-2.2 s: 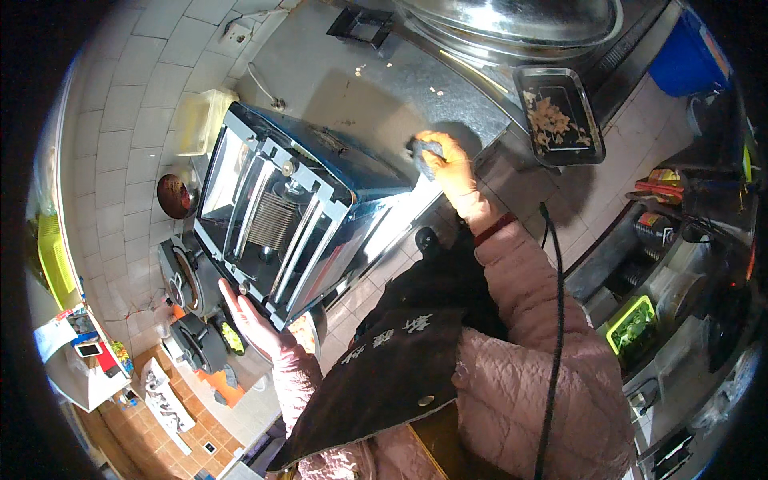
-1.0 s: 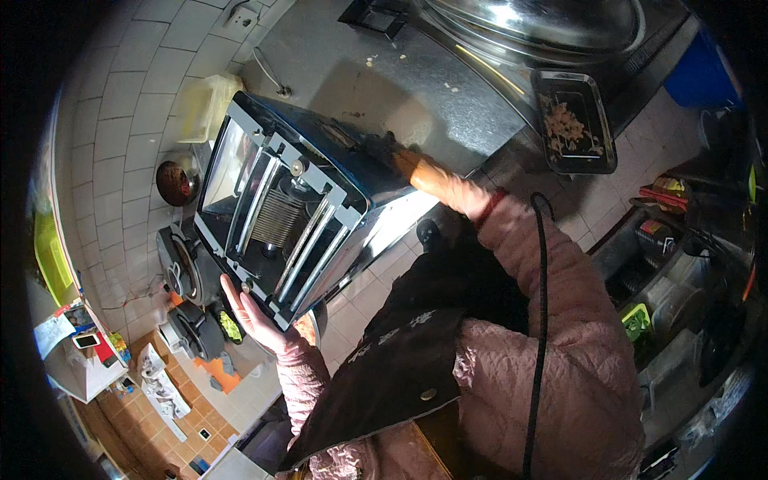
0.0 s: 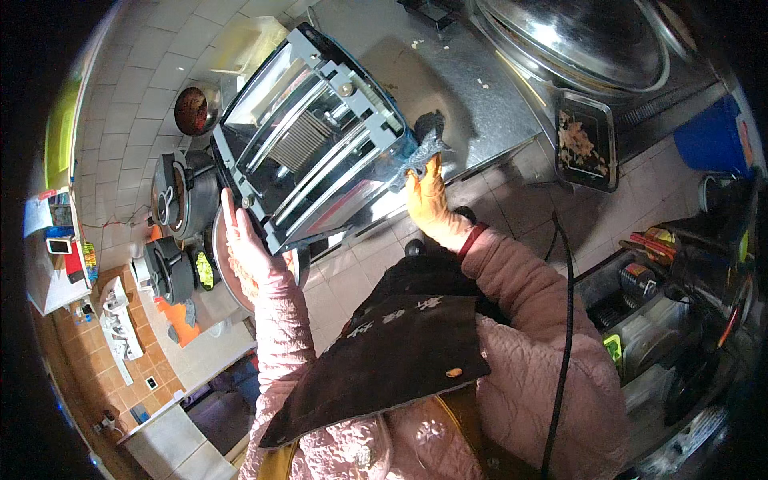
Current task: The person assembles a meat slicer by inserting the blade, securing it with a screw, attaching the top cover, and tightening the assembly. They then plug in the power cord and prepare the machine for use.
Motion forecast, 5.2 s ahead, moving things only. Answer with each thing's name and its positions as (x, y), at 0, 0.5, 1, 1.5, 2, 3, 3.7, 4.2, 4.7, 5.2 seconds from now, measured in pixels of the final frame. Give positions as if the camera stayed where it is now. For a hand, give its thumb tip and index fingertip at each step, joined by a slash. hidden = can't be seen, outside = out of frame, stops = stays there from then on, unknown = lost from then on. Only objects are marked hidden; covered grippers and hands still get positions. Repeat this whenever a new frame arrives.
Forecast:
grey cleaning cloth: (424, 151) (332, 198) (417, 149) (322, 213) (328, 270) (262, 171) (251, 160) (271, 230) (273, 214) (366, 116)
left hand: (240, 208)/(227, 189) (241, 252)/(244, 226) (260, 300)/(267, 285) (295, 302)/(305, 290) (324, 270)/(333, 246) (278, 179)/(264, 163) (250, 162)/(262, 147) (275, 247)/(276, 224) (288, 236)/(274, 218) (385, 169)/(384, 137)
right hand: (406, 176)/(418, 147) (320, 223)/(323, 200) (392, 160)/(412, 147) (330, 226)/(336, 213) (340, 287)/(325, 262) (451, 51)/(441, 53) (415, 76)/(406, 66) (402, 85)/(391, 63) (403, 91)/(394, 67) (404, 91)/(391, 71)

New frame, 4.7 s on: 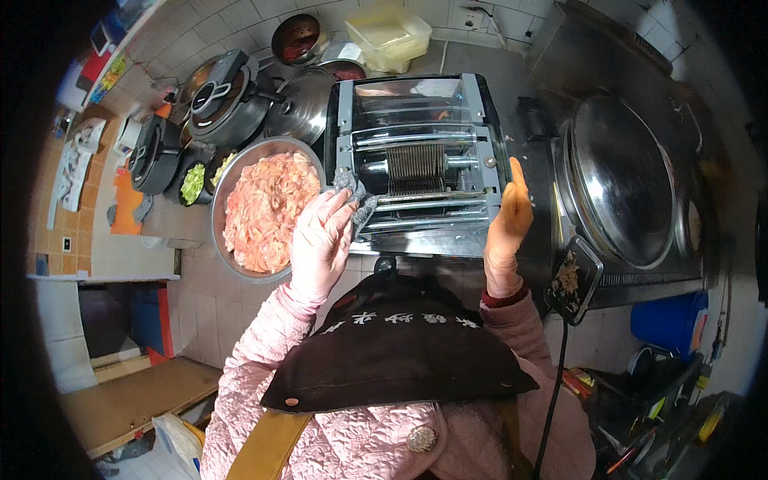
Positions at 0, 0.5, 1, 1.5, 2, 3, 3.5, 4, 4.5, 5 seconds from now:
grey cleaning cloth: (354, 198) (481, 185) (393, 218) (289, 234) (270, 205) hidden hidden outside (218, 123) (307, 242)
steel slicer top cover: hidden hidden hidden hidden hidden hidden hidden (405, 63) (424, 167) (411, 173)
left hand: (350, 225)/(357, 203) (465, 230)/(484, 210) (386, 246)/(404, 226) (278, 197)/(279, 206) (261, 172)/(265, 167) unknown
right hand: (511, 186)/(512, 163) (511, 186)/(510, 164) (508, 188)/(507, 169) (508, 191)/(508, 169) (512, 190)/(513, 169) (512, 190)/(512, 169) (512, 191)/(512, 170) (579, 190)/(570, 166) (544, 191)/(531, 173) (510, 170)/(488, 152)

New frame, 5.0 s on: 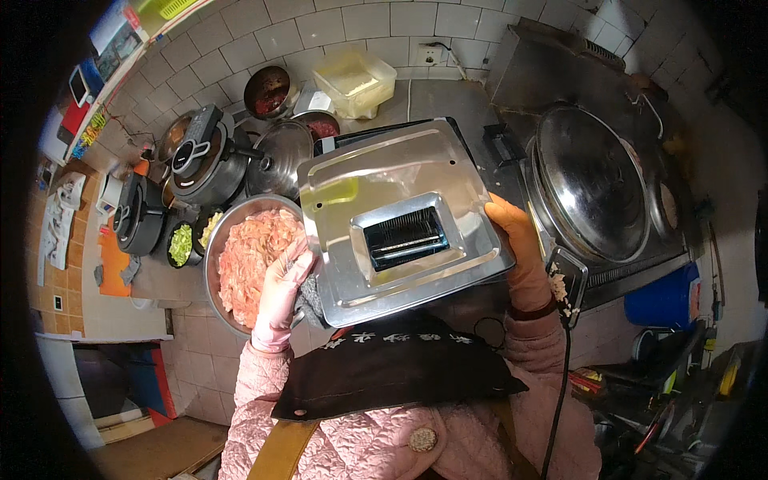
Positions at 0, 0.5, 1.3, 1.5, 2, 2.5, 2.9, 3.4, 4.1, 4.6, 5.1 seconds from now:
grey cleaning cloth: (311, 298) (313, 259) (292, 269) (325, 270) (337, 296) (327, 288) (330, 294) stops
steel slicer top cover: (402, 223) (401, 203) (410, 209) (398, 202) (398, 206) stops
left hand: (309, 255)/(312, 235) (320, 216)/(319, 196) (293, 236)/(291, 217) (332, 241)/(321, 217) (346, 260)/(320, 227) (340, 256)/(319, 218) (339, 260)/(317, 220) stops
right hand: (490, 206)/(467, 191) (490, 193)/(494, 171) (484, 205)/(490, 175) (478, 210)/(487, 171) (477, 210)/(489, 173) (482, 213)/(491, 179) (476, 213)/(490, 178) (470, 212)/(487, 172) (470, 177)/(473, 146) (469, 180)/(473, 148) (470, 185)/(475, 181)

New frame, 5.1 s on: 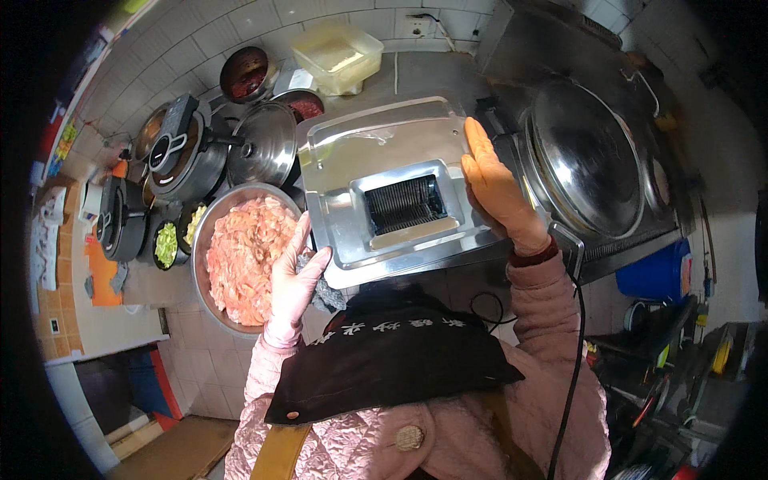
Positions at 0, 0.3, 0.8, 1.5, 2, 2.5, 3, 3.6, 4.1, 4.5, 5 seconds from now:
right hand: (470, 164)/(474, 160) (467, 158)/(467, 122) (468, 160)/(466, 127) (467, 160)/(471, 135) (461, 151)/(466, 119) (461, 151)/(465, 121) (462, 157)/(469, 123) (466, 160)/(474, 128) (465, 123)/(475, 99) (442, 102)/(443, 87) (445, 101)/(439, 87)

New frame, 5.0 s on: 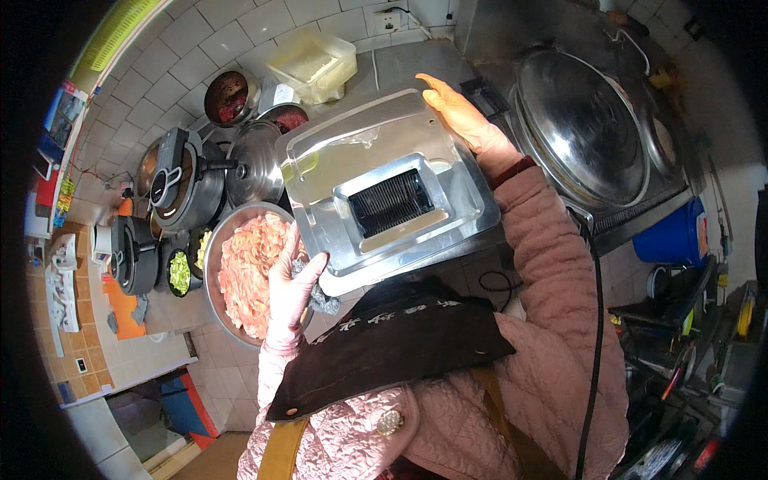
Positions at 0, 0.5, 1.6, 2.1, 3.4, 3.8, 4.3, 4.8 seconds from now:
grey cleaning cloth: (320, 295) (320, 293) (282, 199) (281, 193) stops
left hand: (324, 259)/(303, 225) (326, 258)/(299, 222) (282, 147)/(287, 146) (281, 141)/(287, 142) (282, 140)/(289, 138) (281, 137)/(288, 135) (279, 140)/(288, 136) (283, 137)/(289, 141)
right hand: (421, 92)/(414, 78) (424, 93)/(416, 82) (425, 82)/(412, 81) (416, 73)/(406, 79) (411, 71)/(401, 82) (413, 69)/(401, 81) (404, 69)/(410, 94) (402, 68)/(411, 93)

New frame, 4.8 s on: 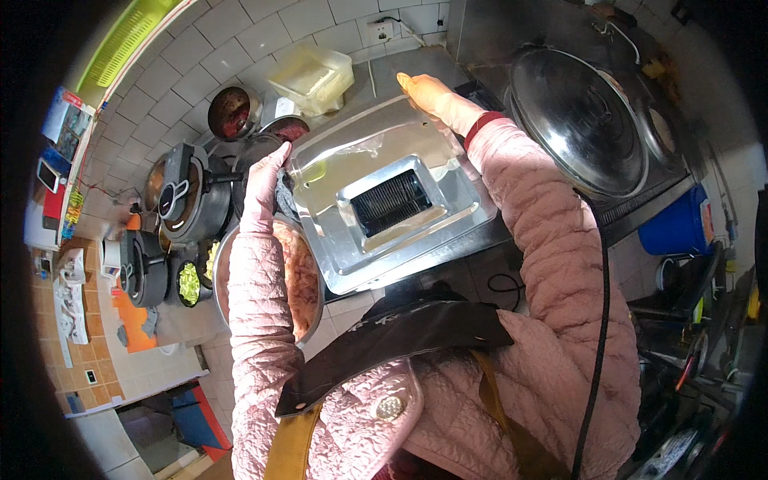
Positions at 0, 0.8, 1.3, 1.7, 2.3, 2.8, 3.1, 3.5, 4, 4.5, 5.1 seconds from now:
grey cleaning cloth: (284, 196) (283, 195) (283, 196) (284, 194) (284, 191) (282, 189) (299, 251) (298, 230) (425, 242) (442, 240) (420, 148)
left hand: (286, 148)/(292, 151) (285, 148)/(290, 150) (281, 149)/(288, 152) (283, 148)/(289, 150) (281, 143)/(289, 150) (283, 142)/(290, 146) (293, 199)/(303, 200) (285, 225)/(273, 193) (402, 278)/(426, 235) (405, 264)/(450, 231) (406, 178)/(417, 145)
right hand: (395, 76)/(406, 99) (408, 89)/(415, 110) (465, 156)/(466, 162) (466, 156)/(467, 156) (455, 152)/(455, 165) (436, 211)/(463, 150) (448, 244)/(466, 155) (450, 243)/(474, 167) (461, 233)/(479, 166) (487, 241)/(480, 169) (475, 231)/(479, 170)

